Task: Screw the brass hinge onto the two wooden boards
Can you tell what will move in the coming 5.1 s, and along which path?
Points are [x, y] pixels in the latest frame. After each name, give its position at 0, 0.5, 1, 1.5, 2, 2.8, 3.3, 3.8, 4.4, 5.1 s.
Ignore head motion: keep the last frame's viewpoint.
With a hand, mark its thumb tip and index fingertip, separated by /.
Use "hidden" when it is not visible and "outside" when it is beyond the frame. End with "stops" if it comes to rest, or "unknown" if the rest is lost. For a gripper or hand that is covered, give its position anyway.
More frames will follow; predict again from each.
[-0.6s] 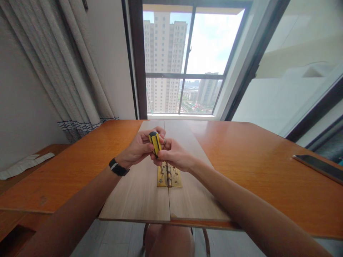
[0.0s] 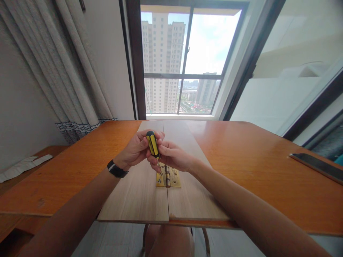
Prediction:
left hand: [147, 141]/[156, 140] [148, 144]/[154, 137] [144, 140]/[157, 141] [145, 131]/[162, 133] [154, 139]/[153, 136] [144, 136]/[151, 137] [144, 145]/[153, 140] [143, 132]/[160, 134] [141, 133]/[155, 134] [143, 140]/[154, 136]
right hand: [160, 145]/[151, 157] [157, 145]/[153, 157] [159, 153]/[149, 156] [158, 150]/[150, 156] [153, 155]/[150, 151] [157, 153]/[151, 152] [158, 153]/[150, 159] [156, 153]/[152, 158] stops

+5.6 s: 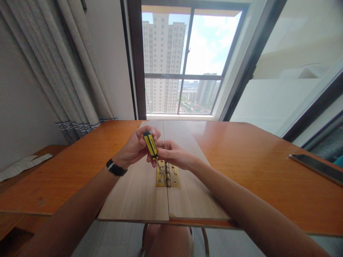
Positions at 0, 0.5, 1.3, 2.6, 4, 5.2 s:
left hand: [142, 141]/[153, 137] [145, 134]/[160, 138] [143, 130]/[159, 132] [143, 135]/[155, 137] [139, 136]/[152, 139] [144, 139]/[153, 135]
right hand: [159, 152]/[147, 155] [159, 154]/[153, 156] [158, 155]/[151, 158] [152, 157]/[151, 152] [151, 162]/[152, 153] [153, 162]/[153, 157]

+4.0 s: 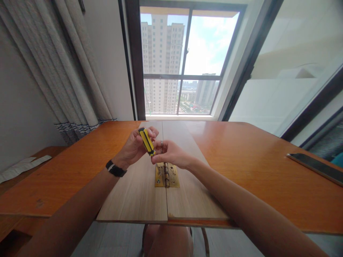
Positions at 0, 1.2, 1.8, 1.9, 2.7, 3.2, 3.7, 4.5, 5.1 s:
left hand: [137, 137]/[150, 140] [142, 139]/[151, 136] [137, 127]/[154, 131] [140, 126]/[154, 131] [139, 123]/[154, 130] [138, 129]/[152, 134] [146, 131]/[155, 127] [137, 125]/[158, 128] [144, 131]/[158, 129]
right hand: [150, 163]/[150, 154] [151, 163]/[152, 158] [153, 158]/[150, 159] [153, 157]/[149, 159] [152, 158]/[149, 160] [151, 160]/[151, 156] [152, 155]/[149, 159] [151, 158]/[151, 160] [151, 160]/[149, 156]

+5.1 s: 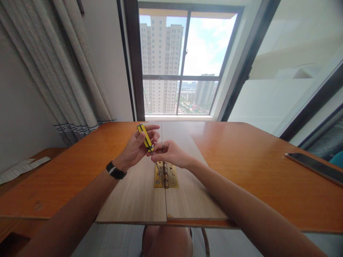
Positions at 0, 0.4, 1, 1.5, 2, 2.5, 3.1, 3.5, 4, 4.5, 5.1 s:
yellow and black screwdriver: [148, 144] [150, 143] [165, 124] [166, 123] [169, 122] [169, 122] [165, 124] [163, 125] [164, 124] [157, 134] [154, 142]
left hand: [143, 132]/[157, 130] [138, 122]/[159, 125] [156, 142]/[154, 141] [168, 188]/[157, 173] [168, 179]/[164, 174] [165, 175]/[165, 173] [161, 178]/[164, 178] [163, 180]/[161, 177] [164, 178]/[158, 174] stops
right hand: [150, 161]/[148, 157] [151, 155]/[153, 161] [163, 134]/[159, 136] [165, 132]/[162, 134] [167, 130]/[164, 132] [168, 129]/[164, 131] [164, 133]/[160, 135] [163, 135]/[159, 137] [163, 134]/[159, 136] [155, 148]/[153, 149] [153, 157]/[152, 158]

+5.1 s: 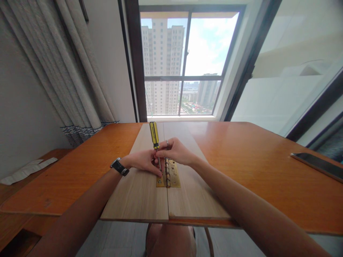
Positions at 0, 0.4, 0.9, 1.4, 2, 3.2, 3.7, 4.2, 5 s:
yellow and black screwdriver: [155, 142] [155, 143] [154, 143] [152, 143] [153, 144] [158, 134] [170, 122] stops
small metal screw: hidden [163, 174] [163, 174] [162, 173] [162, 173] [165, 166] [165, 151] [163, 151] [160, 152]
left hand: [164, 179]/[162, 173] [160, 172]/[161, 162] [151, 141]/[157, 138] [148, 138]/[158, 137] [151, 140]/[154, 138] [152, 137]/[150, 143] [164, 152]/[166, 156] [162, 151]/[159, 156] [159, 153]/[160, 154]
right hand: [154, 157]/[154, 158] [155, 157]/[153, 157] [155, 156]/[152, 159] [154, 159]/[153, 158] [153, 161]/[152, 157] [159, 147]/[157, 149] [167, 133]/[165, 133] stops

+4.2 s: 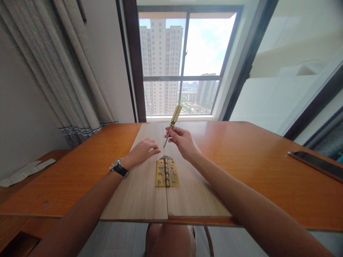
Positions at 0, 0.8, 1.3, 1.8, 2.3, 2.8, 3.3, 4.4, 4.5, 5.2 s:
yellow and black screwdriver: [174, 121] [171, 122] [170, 123] [170, 123] [169, 124] [170, 123] [170, 123] [150, 150] [150, 150] [155, 153]
left hand: [161, 151]/[158, 156] [159, 153]/[160, 154] [162, 154]/[161, 156] [163, 156]/[162, 158] [163, 156]/[162, 157] [163, 156]/[162, 158] [165, 152]/[168, 154] [156, 139]/[160, 140] [156, 139]/[160, 141] [151, 144]/[162, 149]
right hand: [168, 130]/[166, 131] [167, 132]/[165, 132] [165, 133]/[163, 133] [165, 133]/[163, 133] [165, 133]/[163, 133] [165, 133]/[163, 133] [166, 132]/[163, 133] [151, 167]/[150, 165] [150, 168]/[149, 166] [156, 171]/[154, 169]

